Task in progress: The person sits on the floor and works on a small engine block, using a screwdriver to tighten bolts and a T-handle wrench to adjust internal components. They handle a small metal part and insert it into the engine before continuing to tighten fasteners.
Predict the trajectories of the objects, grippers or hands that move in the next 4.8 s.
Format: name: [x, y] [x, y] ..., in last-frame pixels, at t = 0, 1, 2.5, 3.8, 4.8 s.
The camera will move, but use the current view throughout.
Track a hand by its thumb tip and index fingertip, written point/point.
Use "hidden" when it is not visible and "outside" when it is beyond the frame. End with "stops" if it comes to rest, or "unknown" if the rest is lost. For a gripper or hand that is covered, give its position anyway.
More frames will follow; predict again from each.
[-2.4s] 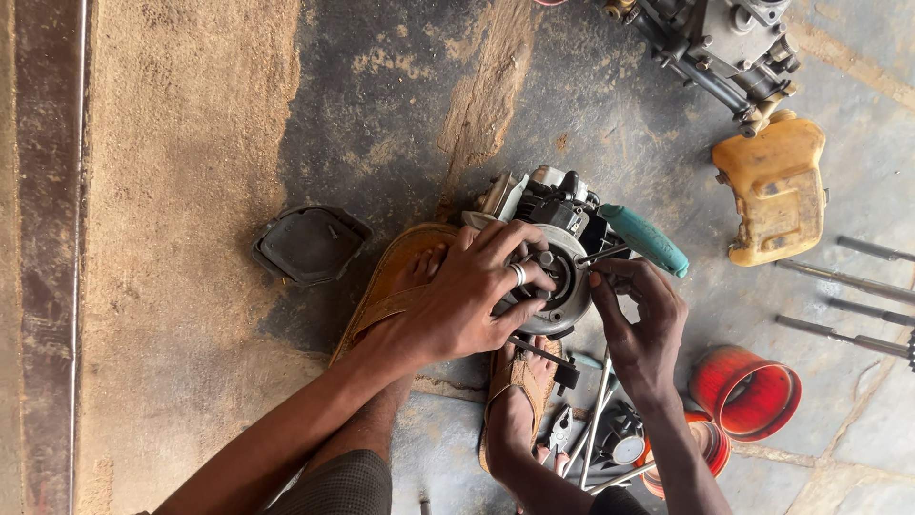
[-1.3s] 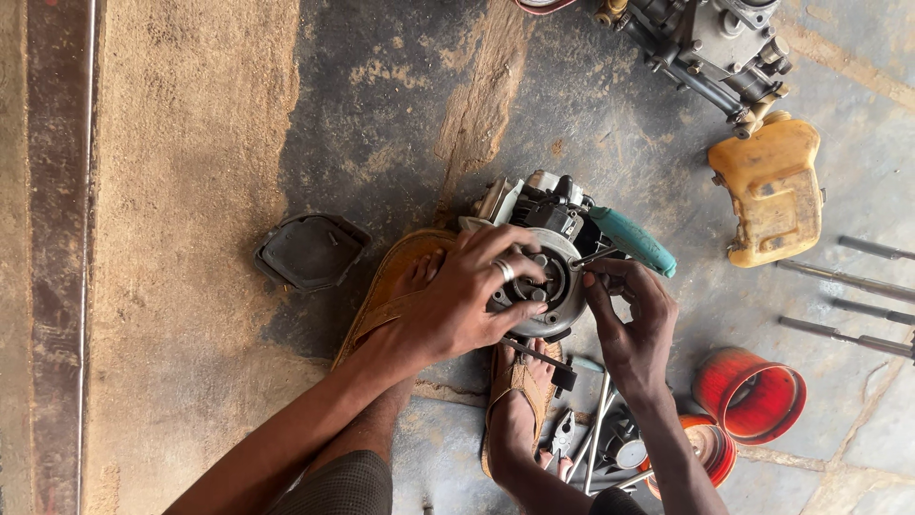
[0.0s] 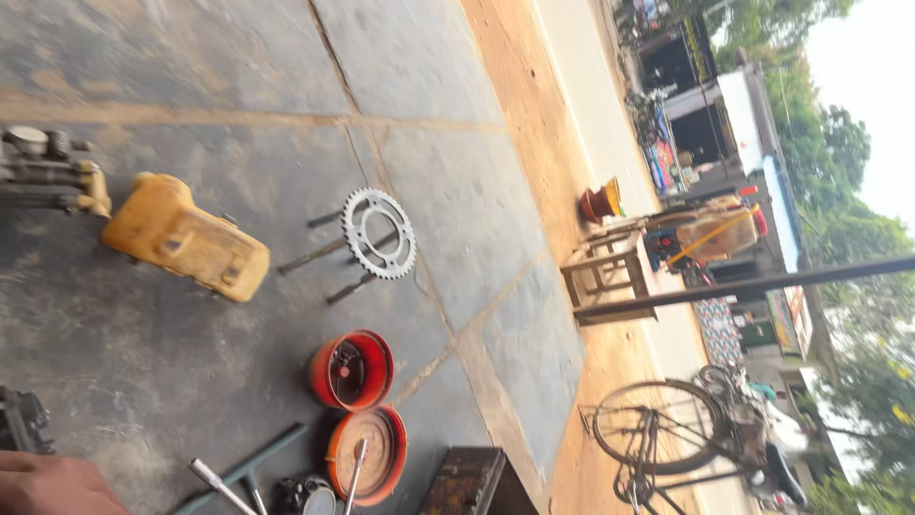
T-handle wrench with teal grip: [243, 469] [243, 469] [243, 469] [264, 500] [269, 440]
small engine block: [20, 426] [21, 466] outside outside outside
left hand: [95, 488]/[81, 475] outside outside outside outside
right hand: [44, 499]/[32, 490] [32, 504]/[42, 495] [319, 458]/[325, 453] [329, 469]/[339, 444] [362, 386]/[378, 377]

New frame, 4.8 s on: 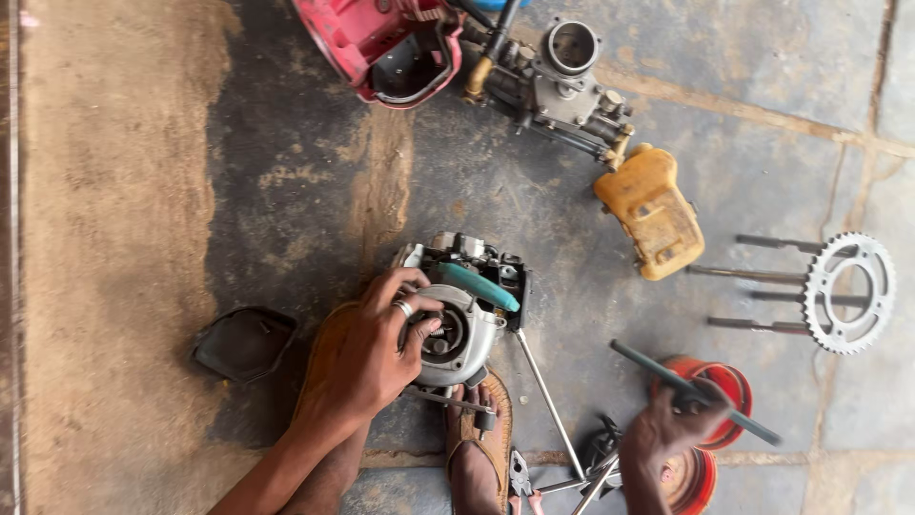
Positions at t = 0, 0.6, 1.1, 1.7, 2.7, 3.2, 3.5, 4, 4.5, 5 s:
T-handle wrench with teal grip: [689, 396] [630, 408] [554, 453] [516, 418] outside outside outside outside outside outside
small engine block: [457, 322] [461, 318] [446, 310] [446, 310] [446, 310] [446, 321] [450, 322] [445, 320] [446, 312] [435, 320]
left hand: [434, 327]/[434, 314] [441, 330]/[441, 313] [464, 391]/[480, 372] [459, 388]/[473, 365] [437, 410]/[434, 298] [442, 417]/[418, 286] [446, 411]/[424, 285] [434, 411]/[421, 285] [435, 403]/[421, 282] [437, 371]/[432, 308]
right hand: [671, 380]/[694, 384] [761, 387]/[767, 397] [696, 369]/[693, 355] [613, 389]/[626, 342] [396, 512]/[466, 359] [444, 442]/[533, 350] [417, 392]/[546, 373] [388, 414]/[523, 406] [374, 397]/[507, 386] [416, 329]/[426, 338]

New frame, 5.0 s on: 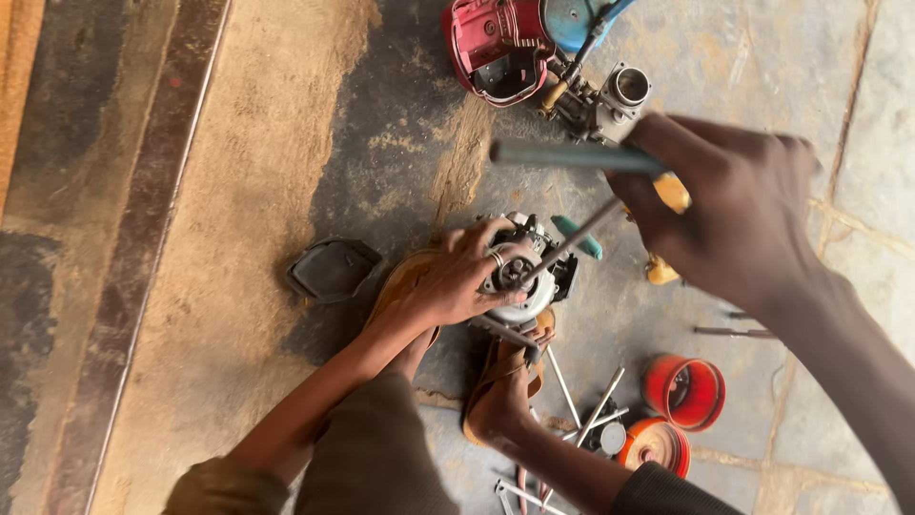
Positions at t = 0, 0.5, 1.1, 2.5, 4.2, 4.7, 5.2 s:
T-handle wrench with teal grip: [615, 197] [648, 178] [661, 168] [579, 184] [591, 178] [622, 146] [596, 170]
small engine block: [518, 272] [528, 280] [548, 248] [498, 285] [495, 267] [489, 265] [481, 264]
left hand: [518, 312]/[524, 255] [535, 264]/[544, 255] [586, 239]/[590, 221] [497, 294]/[504, 229] [473, 277]/[486, 238] unknown
right hand: [626, 174]/[638, 175] [661, 167]/[679, 139] [697, 143]/[691, 153] [582, 213]/[647, 170] [584, 191]/[599, 167] [619, 163]/[633, 141] [601, 173]/[616, 150]

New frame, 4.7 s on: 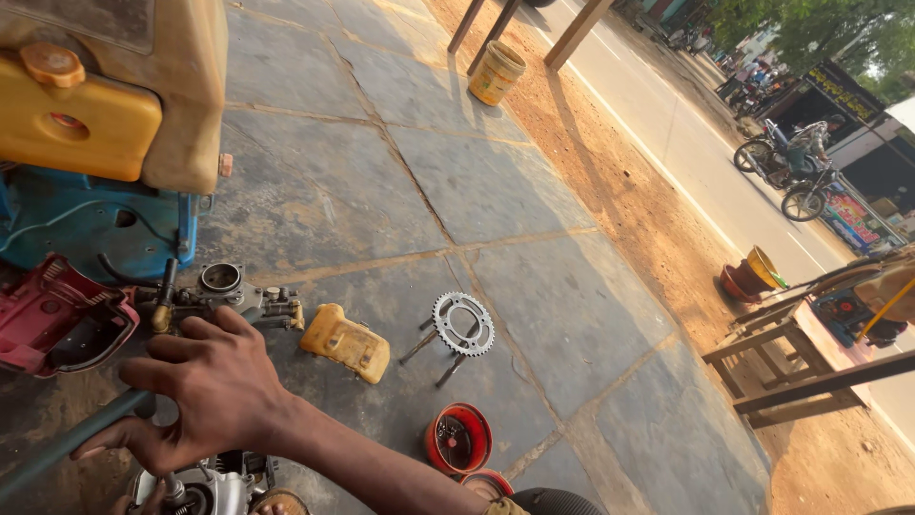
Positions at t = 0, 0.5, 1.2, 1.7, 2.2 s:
T-handle wrench with teal grip: [126, 415] [80, 477] [130, 495] outside outside
small engine block: outside outside [229, 502] outside [218, 514]
right hand: [117, 442]/[152, 391] [68, 490]/[115, 427] [99, 486]/[195, 437] [57, 509]/[176, 439] [214, 463]/[119, 500]

